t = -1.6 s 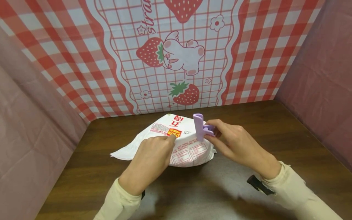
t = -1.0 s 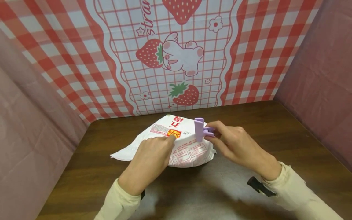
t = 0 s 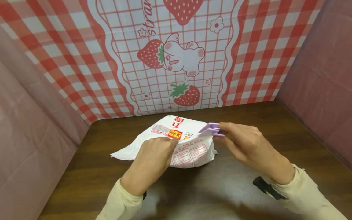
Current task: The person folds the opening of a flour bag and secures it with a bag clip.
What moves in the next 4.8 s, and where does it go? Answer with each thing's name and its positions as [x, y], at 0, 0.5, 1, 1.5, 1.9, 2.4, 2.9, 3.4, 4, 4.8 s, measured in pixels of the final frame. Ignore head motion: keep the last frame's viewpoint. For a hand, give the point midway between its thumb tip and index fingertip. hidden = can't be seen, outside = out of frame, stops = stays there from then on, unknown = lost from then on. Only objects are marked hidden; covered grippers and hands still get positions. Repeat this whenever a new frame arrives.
purple bag clip: [210, 130] [203, 140] [204, 136] [205, 142] [203, 144] [202, 139] [199, 139] [197, 140] stops
left hand: [175, 147] [176, 147] [176, 146] [178, 147] [178, 145] [177, 147] [168, 150] [169, 148] [172, 147] [163, 150]
right hand: [222, 133] [213, 139] [210, 135] [211, 141] [213, 140] [214, 137] [212, 140] [210, 143] [210, 144] [205, 141]

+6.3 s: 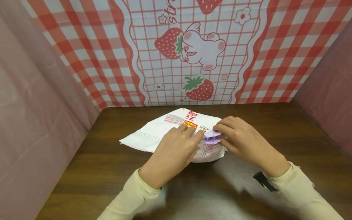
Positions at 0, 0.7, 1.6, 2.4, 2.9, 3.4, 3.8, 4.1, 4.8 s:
white flour bag: [186, 134] [194, 136] [191, 137] [190, 136] [187, 135] [188, 138] [189, 138] [190, 137] [190, 125]
purple bag clip: [212, 136] [207, 123] [209, 125] [212, 121] [214, 129] [215, 131] [215, 131] [215, 129] [213, 115]
left hand: [199, 139] [185, 132] [177, 128] [177, 125] [195, 144] [175, 156] [183, 156] [182, 155] [183, 143]
right hand: [220, 134] [226, 125] [214, 127] [217, 123] [222, 130] [227, 144] [219, 147] [220, 149] [218, 136]

